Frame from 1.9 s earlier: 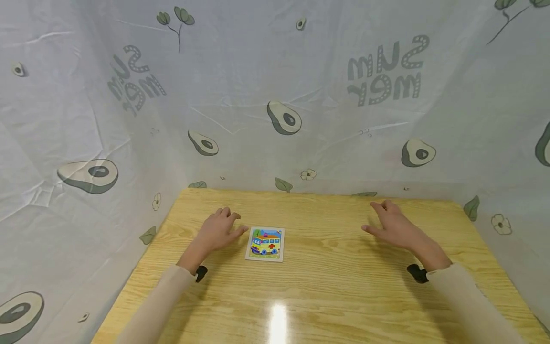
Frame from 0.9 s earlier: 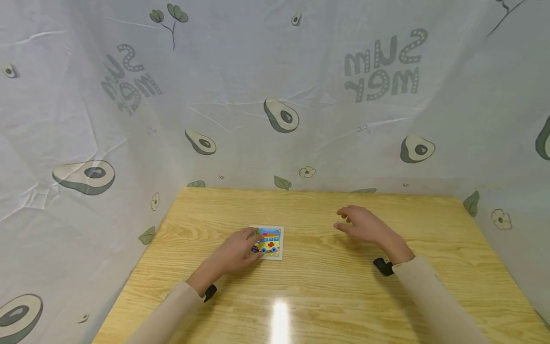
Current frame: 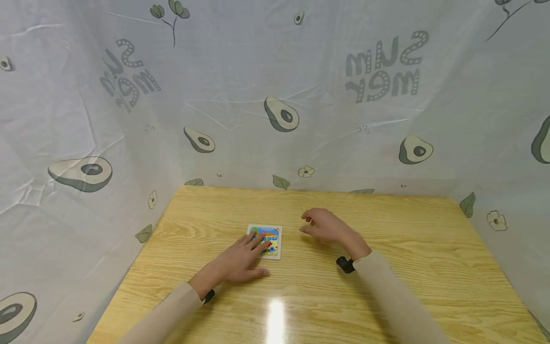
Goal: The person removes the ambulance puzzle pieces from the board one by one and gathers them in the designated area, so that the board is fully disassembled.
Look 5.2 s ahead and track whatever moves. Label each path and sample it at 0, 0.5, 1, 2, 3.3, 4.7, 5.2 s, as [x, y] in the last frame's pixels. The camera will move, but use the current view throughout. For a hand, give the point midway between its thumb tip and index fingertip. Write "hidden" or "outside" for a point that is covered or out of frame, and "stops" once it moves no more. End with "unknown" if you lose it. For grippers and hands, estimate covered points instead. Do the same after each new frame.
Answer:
blue and orange corner puzzle piece: [275, 232] [275, 232] [275, 232] [275, 232] [276, 232] [273, 228] [290, 225]
right hand: [306, 223] [293, 227] [282, 231] [279, 235] [280, 234] [281, 226] [297, 223]

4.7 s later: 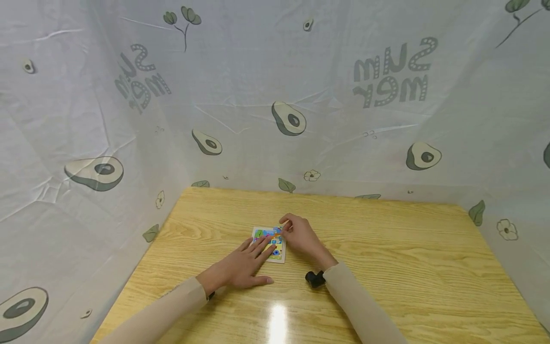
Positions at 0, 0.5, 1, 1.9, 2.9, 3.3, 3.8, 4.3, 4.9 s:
blue and orange corner puzzle piece: [278, 230] [295, 228] [326, 231] [368, 240] [376, 242] stops
right hand: [286, 229] [303, 226] [335, 228] [379, 237] [386, 241] [385, 242] [385, 246] [385, 247] [375, 227]

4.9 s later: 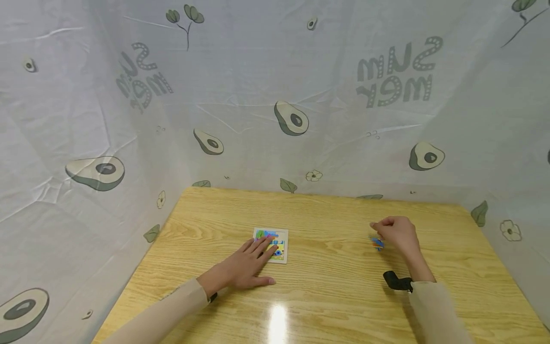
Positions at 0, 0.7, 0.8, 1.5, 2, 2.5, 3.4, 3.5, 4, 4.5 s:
right hand: [378, 228] [325, 222] [315, 224] [287, 237] [282, 238] stops

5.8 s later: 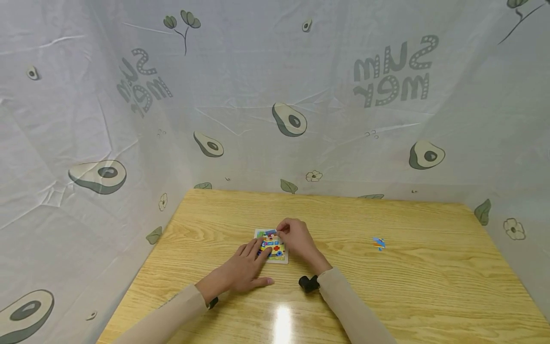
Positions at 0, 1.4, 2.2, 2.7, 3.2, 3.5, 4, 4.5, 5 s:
blue puzzle piece with red siren: [271, 233] [320, 227] [344, 234] [350, 236] stops
right hand: [282, 232] [331, 228] [356, 235] [363, 237] [364, 237] [364, 238] [363, 238] [353, 238] [353, 238]

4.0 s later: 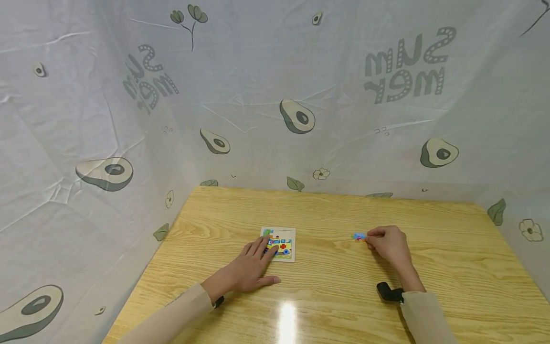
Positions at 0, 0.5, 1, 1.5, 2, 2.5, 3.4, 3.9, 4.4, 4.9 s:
right hand: [371, 238] [361, 238] [362, 237] [339, 231] [309, 232] [290, 235] [276, 238] stops

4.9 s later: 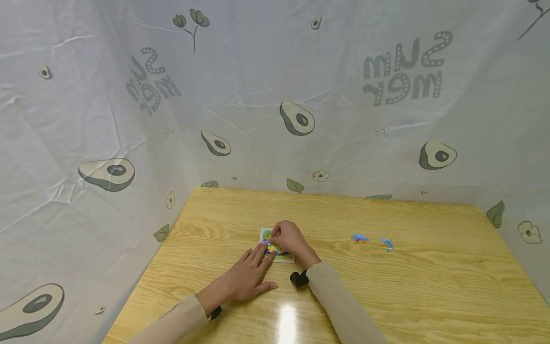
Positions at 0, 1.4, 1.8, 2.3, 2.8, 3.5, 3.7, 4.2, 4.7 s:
green tree corner puzzle piece: [267, 235] [273, 232] [285, 228] [305, 227] [319, 229] [335, 232] stops
right hand: [277, 240] [282, 233] [293, 225] [313, 224] [328, 226] [342, 230] stops

